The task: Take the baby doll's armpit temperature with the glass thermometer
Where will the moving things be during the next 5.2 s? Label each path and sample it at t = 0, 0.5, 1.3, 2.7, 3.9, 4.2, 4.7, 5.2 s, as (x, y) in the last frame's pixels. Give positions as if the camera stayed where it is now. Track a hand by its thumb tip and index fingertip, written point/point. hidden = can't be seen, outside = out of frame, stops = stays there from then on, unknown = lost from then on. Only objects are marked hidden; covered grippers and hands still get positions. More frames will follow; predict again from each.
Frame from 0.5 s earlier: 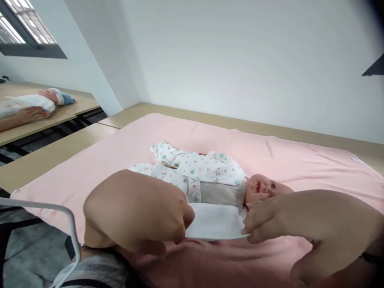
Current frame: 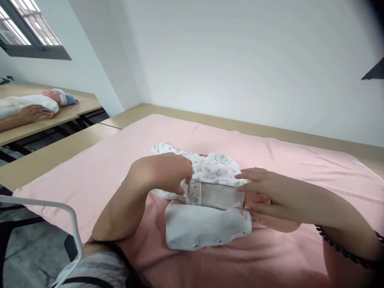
glass thermometer with blue end: hidden hidden hidden (235, 127) outside outside (260, 134) (266, 130)
right hand: (249, 211)/(244, 210) (245, 186)/(241, 175) (239, 167)/(239, 172) (281, 121)/(271, 133) (356, 114)/(330, 128) (355, 113)/(321, 130) (297, 132)/(300, 137) (298, 133)/(298, 135)

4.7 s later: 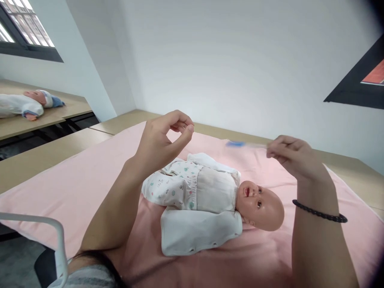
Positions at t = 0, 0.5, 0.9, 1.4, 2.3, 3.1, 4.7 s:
glass thermometer with blue end: (247, 145) (252, 141) (340, 128) (251, 148) (243, 158) hidden (238, 166)
left hand: (191, 129)/(193, 132) (190, 129)/(193, 133) (190, 129)/(193, 133) (190, 130)/(193, 135) (195, 157)/(193, 151) (195, 152)/(200, 148) (193, 211)/(191, 212)
right hand: (275, 144)/(278, 148) (276, 145)/(276, 147) (285, 140)/(282, 145) (270, 146)/(275, 148) (252, 163)/(257, 164) (249, 172)/(236, 168) (214, 185)/(226, 195)

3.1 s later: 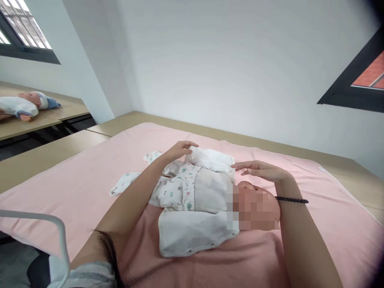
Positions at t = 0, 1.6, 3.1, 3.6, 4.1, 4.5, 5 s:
left hand: (193, 153)/(197, 149) (191, 211)/(189, 212) (180, 169)/(179, 175) (181, 173)/(180, 175) unknown
right hand: (246, 172)/(233, 168) (211, 185)/(223, 195) (238, 179)/(236, 185) (237, 181)/(236, 188) (226, 198)/(225, 198) (228, 203)/(234, 207) (229, 186)/(227, 187)

